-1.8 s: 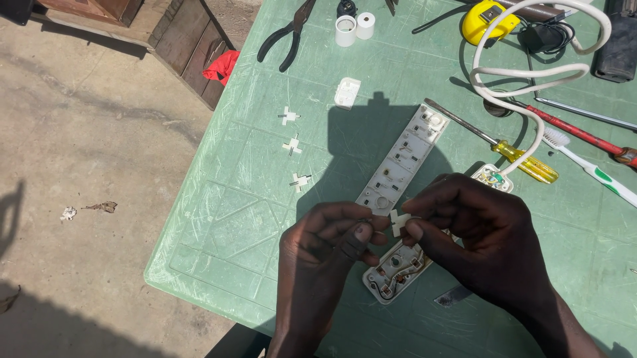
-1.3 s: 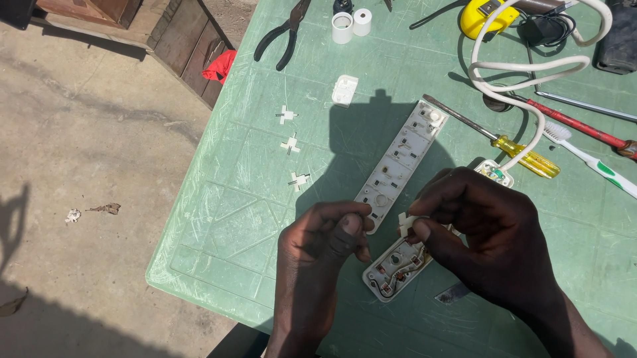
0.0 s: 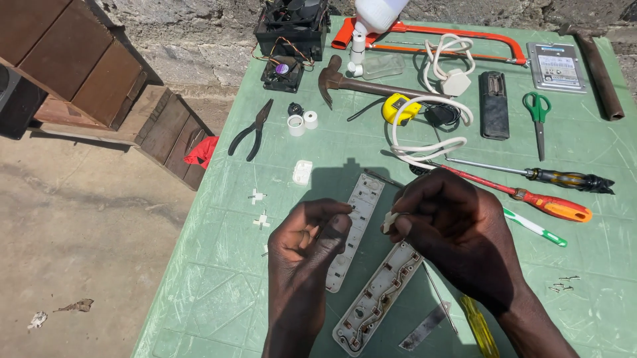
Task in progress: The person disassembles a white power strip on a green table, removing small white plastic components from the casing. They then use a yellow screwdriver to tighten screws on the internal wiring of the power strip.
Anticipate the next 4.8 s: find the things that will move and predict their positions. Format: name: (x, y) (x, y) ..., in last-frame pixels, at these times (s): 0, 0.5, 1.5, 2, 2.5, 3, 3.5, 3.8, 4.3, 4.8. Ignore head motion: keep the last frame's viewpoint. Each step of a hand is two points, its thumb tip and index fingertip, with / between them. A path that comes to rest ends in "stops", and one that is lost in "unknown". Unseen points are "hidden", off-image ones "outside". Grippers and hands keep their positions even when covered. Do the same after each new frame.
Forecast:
white cross-shaped plastic piece: (389, 222) (485, 86) (493, 105) (509, 101) (520, 103) (609, 88) outside outside outside (600, 100)
left hand: (346, 218)/(350, 209) (469, 78)/(471, 81) (501, 103)/(495, 108) (524, 99)/(525, 88) (523, 101)/(515, 92) (471, 76)/(475, 82) (368, 119)/(357, 124) (426, 122)/(437, 128) (436, 114)/(438, 127) (624, 109)/(599, 94)
right hand: (394, 222)/(402, 212) (507, 95)/(516, 84) (512, 118)/(527, 111) (526, 110)/(538, 98) (544, 108)/(554, 97) outside outside outside outside (631, 116)/outside

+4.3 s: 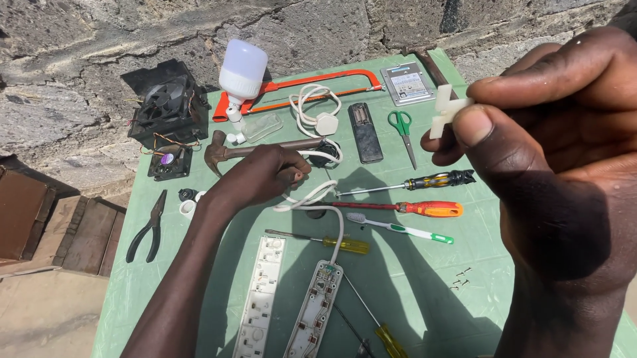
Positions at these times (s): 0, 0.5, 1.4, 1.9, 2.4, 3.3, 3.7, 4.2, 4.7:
white cross-shaped plastic piece: (447, 110) (318, 182) (172, 352) (174, 348) stops
yellow-handled screwdriver: (381, 329) (381, 329) (381, 329) (381, 329) (381, 329) (381, 329) (381, 329) (383, 329) (406, 296)
white power strip base with wiring: (313, 318) (313, 318) (313, 318) (313, 318) (313, 318) (309, 351) (312, 357) outside outside
left hand: (293, 174)/(298, 185) (288, 214)/(300, 187) (156, 357)/outside (148, 322)/outside (279, 303)/(289, 305) (337, 304)/(313, 273) (332, 308)/(307, 279) (335, 318)/(313, 282) (340, 318)/(310, 286)
right hand: (446, 126)/(472, 111) (328, 199)/(335, 177) (339, 211)/(345, 192) unknown

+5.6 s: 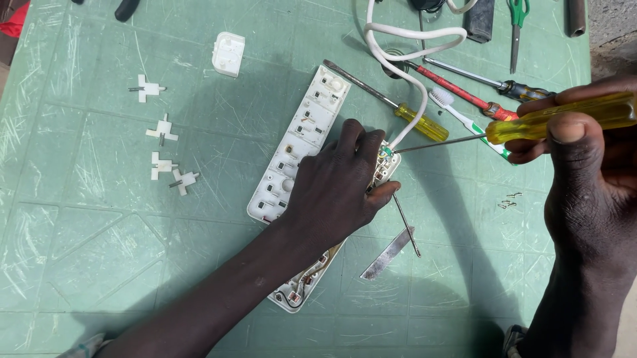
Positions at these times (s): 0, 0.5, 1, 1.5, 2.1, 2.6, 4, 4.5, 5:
yellow-handled screwdriver: (503, 132) (497, 130) (479, 125) (489, 123) (490, 131) (480, 134) (482, 117) (489, 120) (500, 115)
right hand: (568, 109)/(549, 106) (557, 121)/(547, 88) (530, 114)/(524, 97) (533, 83)/(567, 96) (505, 130)/(527, 52) (513, 127)/(519, 102) (543, 110)/(570, 66) (519, 99)/(578, 70) (561, 96)/(592, 41)

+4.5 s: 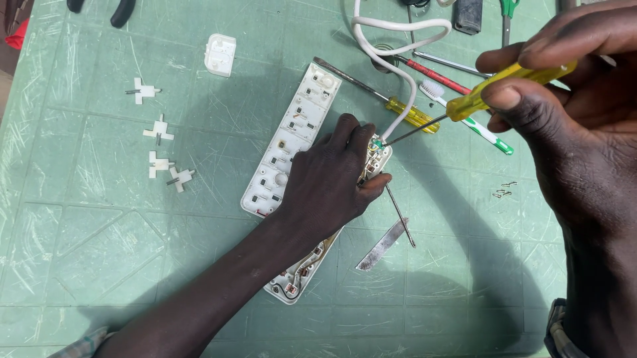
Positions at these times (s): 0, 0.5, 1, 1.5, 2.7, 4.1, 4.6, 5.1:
yellow-handled screwdriver: (466, 105) (475, 100) (487, 103) (521, 103) (412, 146) outside (505, 120) (469, 101)
white power strip base with wiring: (317, 249) (317, 248) (335, 218) (331, 215) (369, 173) (337, 235) (320, 252) (372, 165)
left hand: (384, 181)/(367, 138) (387, 181)/(368, 133) (370, 121)/(351, 149) (363, 162)/(362, 130) (342, 184)/(360, 145) (363, 168)/(364, 143) (390, 174)/(360, 142) (385, 186)/(358, 148)
right hand: (490, 83)/(544, 52) (526, 77)/(554, 23) (518, 98)/(541, 49) (500, 115)/(491, 114) (393, 154)/(389, 148) outside/(635, 170) (591, 81)/(547, 81) (531, 61)/(511, 64)

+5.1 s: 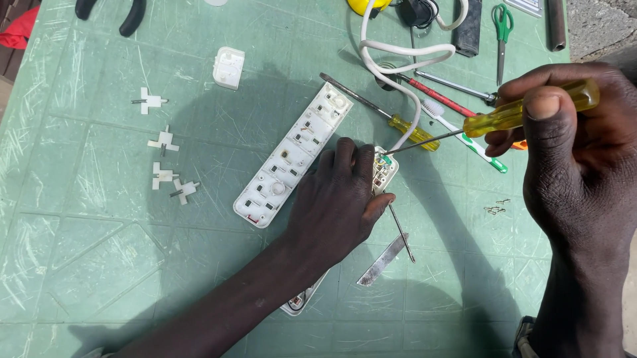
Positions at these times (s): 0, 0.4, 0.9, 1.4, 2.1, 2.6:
yellow-handled screwdriver: (482, 125) (475, 126) (468, 127) (464, 120) (472, 109) (463, 108)
right hand: (545, 93)/(522, 92) (530, 97)/(512, 94) (490, 113)/(526, 85) (493, 103)/(506, 68) (526, 73)/(523, 50) (512, 90)/(509, 49)

